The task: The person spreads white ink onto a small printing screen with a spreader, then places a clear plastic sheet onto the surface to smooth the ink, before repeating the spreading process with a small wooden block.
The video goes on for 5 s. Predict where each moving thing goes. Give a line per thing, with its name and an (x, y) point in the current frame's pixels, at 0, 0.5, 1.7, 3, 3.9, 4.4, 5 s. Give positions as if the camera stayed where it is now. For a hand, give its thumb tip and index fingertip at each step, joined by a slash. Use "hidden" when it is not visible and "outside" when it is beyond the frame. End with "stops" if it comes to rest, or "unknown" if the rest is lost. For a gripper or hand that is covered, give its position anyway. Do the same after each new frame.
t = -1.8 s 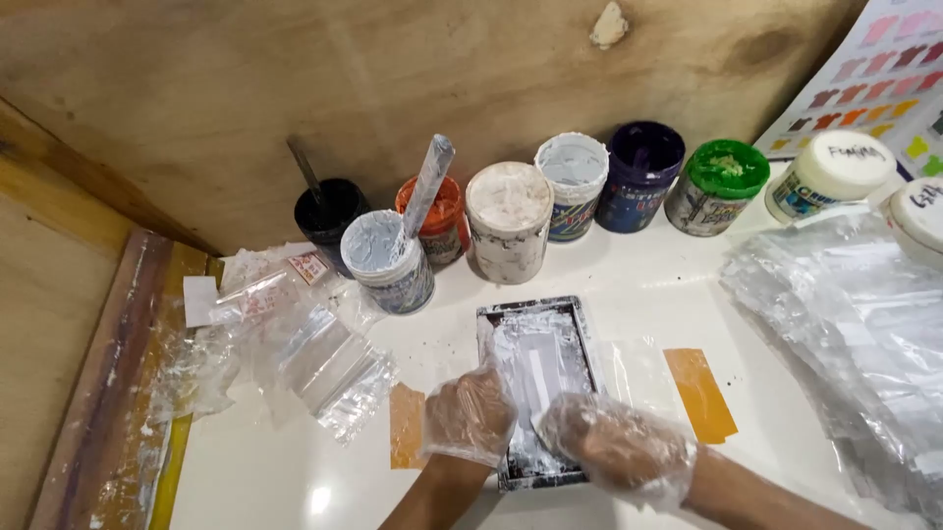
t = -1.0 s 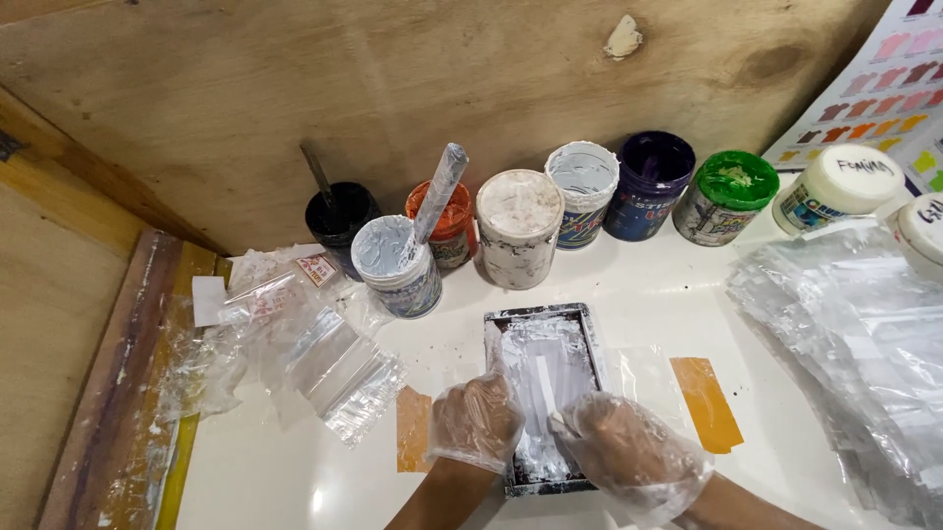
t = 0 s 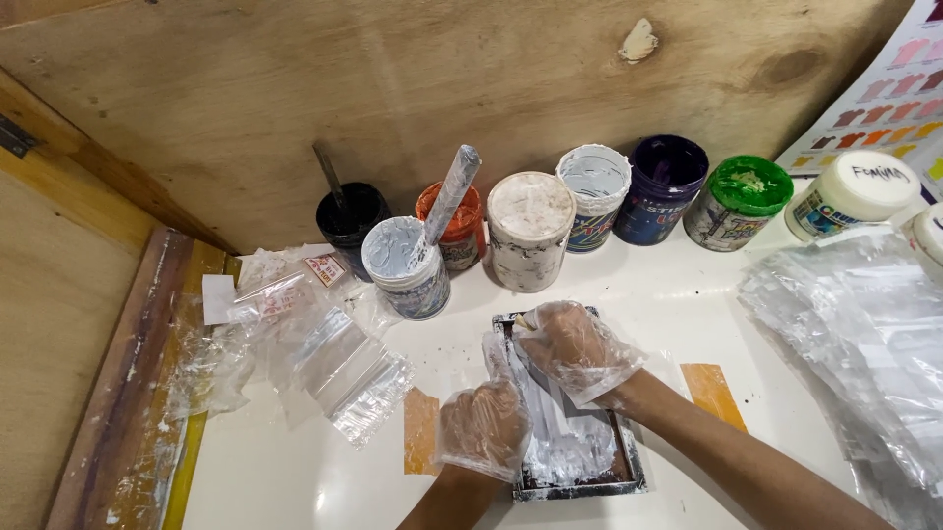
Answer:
small black-framed printing screen: (566, 402) (566, 402) (567, 403) (565, 400) (685, 340) (705, 344) (631, 394)
small wooden block spreader: (526, 324) (527, 341) (551, 331) (554, 324) (678, 264) (696, 265) (614, 328)
left hand: (504, 398)/(514, 394) (526, 393)/(533, 382) (474, 385)/(458, 323) (476, 386)/(461, 357) (459, 381)/(458, 332) (453, 383)/(456, 334) (479, 402)/(461, 341)
right hand: (517, 353)/(536, 349) (544, 332)/(533, 335) (548, 336)/(562, 338) (592, 352)/(614, 345) (718, 291)/(756, 314) (738, 292)/(756, 288) (649, 343)/(674, 346)

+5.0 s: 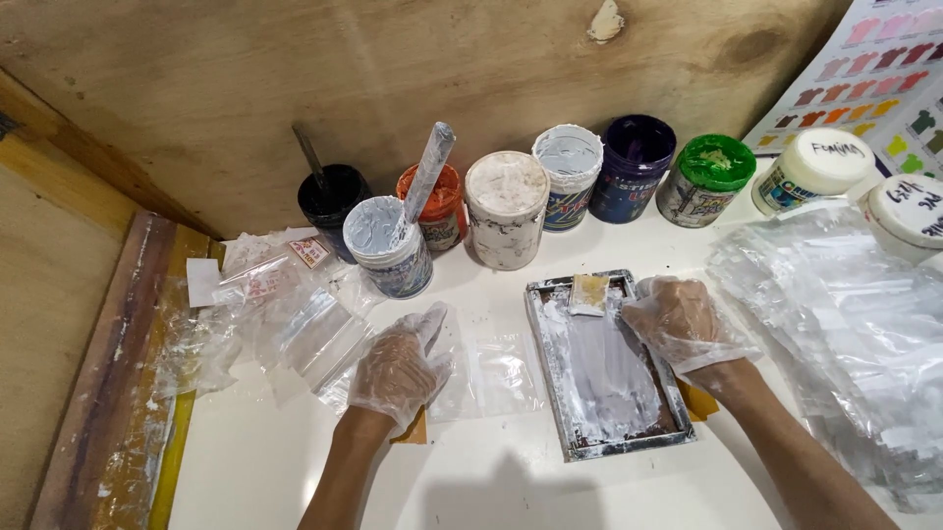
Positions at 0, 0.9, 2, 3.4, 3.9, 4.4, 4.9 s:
left hand: (458, 368)/(441, 312) (459, 363)/(442, 311) (453, 365)/(442, 317) (458, 361)/(439, 315) (452, 359)/(442, 319) (526, 355)/(526, 304) (571, 399)/(548, 300)
right hand: (622, 313)/(646, 316) (614, 315)/(639, 318) (621, 315)/(646, 317) (615, 313)/(639, 318) (601, 314)/(638, 311) (631, 294)/(618, 266) (592, 301)/(589, 297)

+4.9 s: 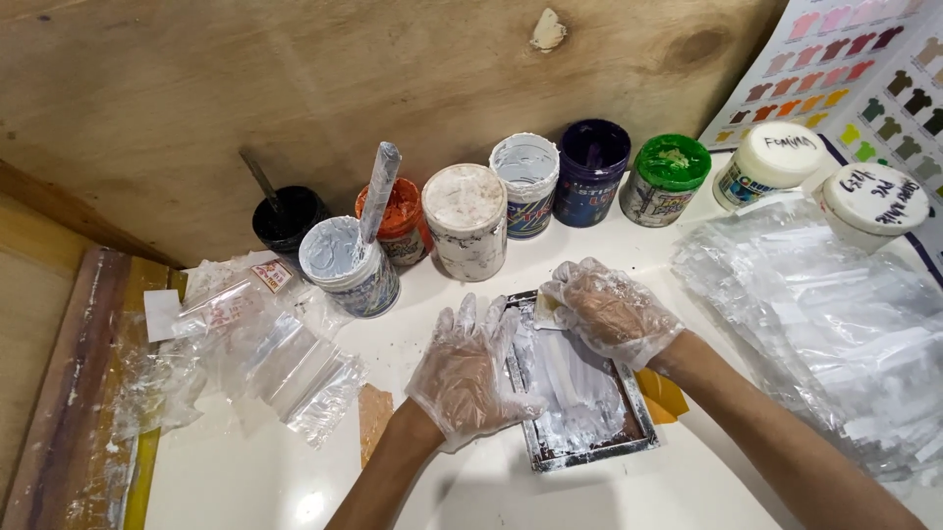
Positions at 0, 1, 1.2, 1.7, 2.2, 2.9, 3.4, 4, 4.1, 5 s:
small black-framed printing screen: (575, 375) (577, 375) (577, 372) (572, 373) (578, 375) (572, 372) (575, 369) (673, 325) (648, 372) (539, 463)
small wooden block spreader: (550, 308) (574, 355) (555, 321) (577, 410) (574, 347) (559, 290) (559, 290) (658, 215) (611, 261) (446, 486)
left hand: (542, 411)/(515, 312) (542, 414)/(510, 308) (540, 415)/(512, 308) (544, 412)/(513, 311) (542, 416)/(515, 311) (467, 364)/(465, 299) (479, 392)/(472, 316) (474, 384)/(469, 309) (467, 378)/(463, 311) (445, 324)/(440, 316)
right hand: (564, 307)/(561, 303) (570, 352)/(577, 362) (570, 332)/(569, 339) (608, 412)/(596, 406) (629, 364)/(602, 334) (593, 308)/(607, 312) (606, 309)/(624, 320) (711, 260)/(717, 273) (710, 285)/(681, 288) (494, 344)/(473, 338)

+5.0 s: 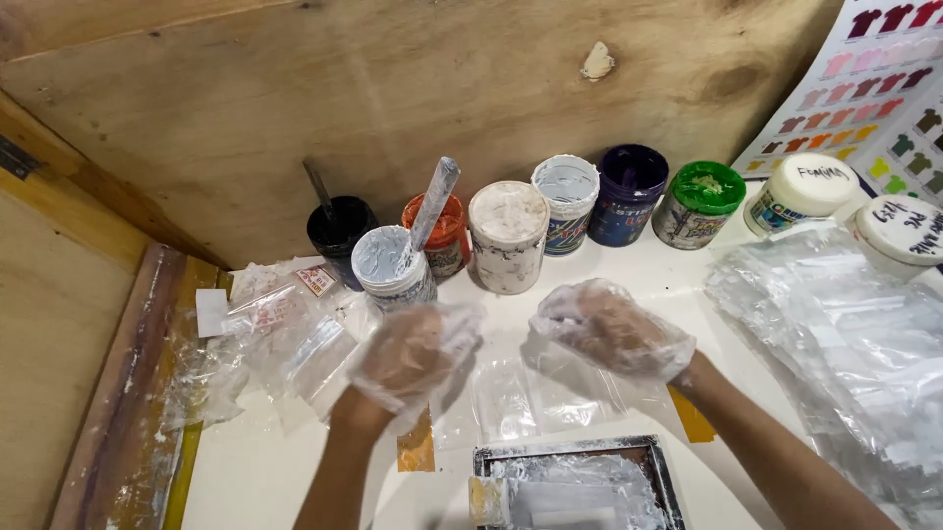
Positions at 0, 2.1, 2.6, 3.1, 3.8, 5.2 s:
clear plastic sheet: (542, 395) (568, 310) (576, 312) (909, 258) (926, 360) outside
right hand: (541, 353)/(517, 348) (619, 252)/(593, 252) (632, 237)/(639, 243) (925, 142)/(903, 105) (826, 248)/(834, 232) (860, 229)/(859, 230)

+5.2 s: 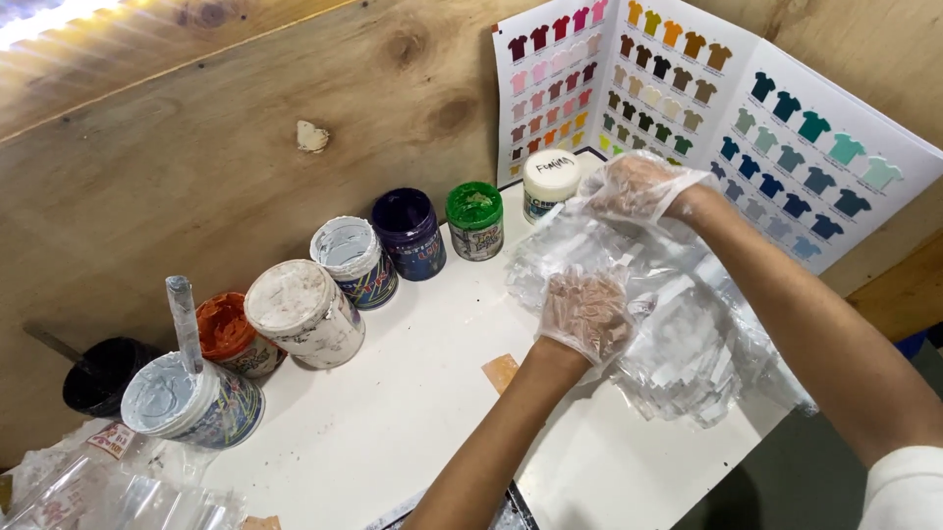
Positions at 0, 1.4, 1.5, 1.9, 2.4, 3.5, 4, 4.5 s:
clear plastic sheet: hidden hidden hidden (285, 364) (216, 367) (299, 381) (303, 392) (377, 437)
left hand: (626, 308)/(615, 297) (448, 299)/(459, 287) (397, 321)/(406, 304) (158, 385)/(196, 383) (122, 425)/(161, 408) (227, 430)/(233, 411) (255, 404)/(262, 383) (281, 474)/(285, 459)
right hand: (591, 203)/(595, 202) (526, 189)/(537, 206) (438, 231)/(442, 208) (368, 300)/(360, 300) (292, 344)/(268, 349) (286, 297)/(322, 316) (278, 387)/(254, 325) (440, 383)/(431, 396)

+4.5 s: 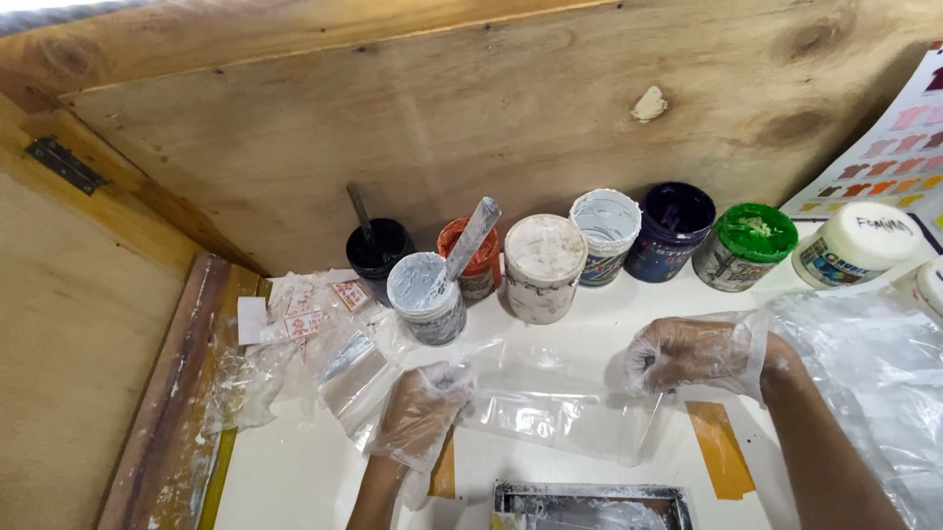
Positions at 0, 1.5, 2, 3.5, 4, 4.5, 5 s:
small black-framed printing screen: (589, 509) (589, 509) (589, 509) outside (583, 441) (553, 421) (524, 420)
small wooden block spreader: (505, 523) (505, 523) (505, 523) (505, 523) (540, 348) (534, 327) (522, 339)
clear plastic sheet: (557, 400) (571, 457) (563, 462) (566, 447) stops
left hand: (473, 388)/(469, 374) (475, 442)/(434, 439) (445, 389)/(430, 419) (431, 392)/(434, 380) (449, 391)/(451, 354) (493, 392)/(451, 414) (464, 404)/(437, 423)
right hand: (653, 389)/(634, 395) (630, 342)/(611, 343) (601, 403)/(603, 385) (562, 494)/(576, 508) (626, 395)/(621, 366) (628, 354)/(607, 373) (549, 362)/(534, 328)

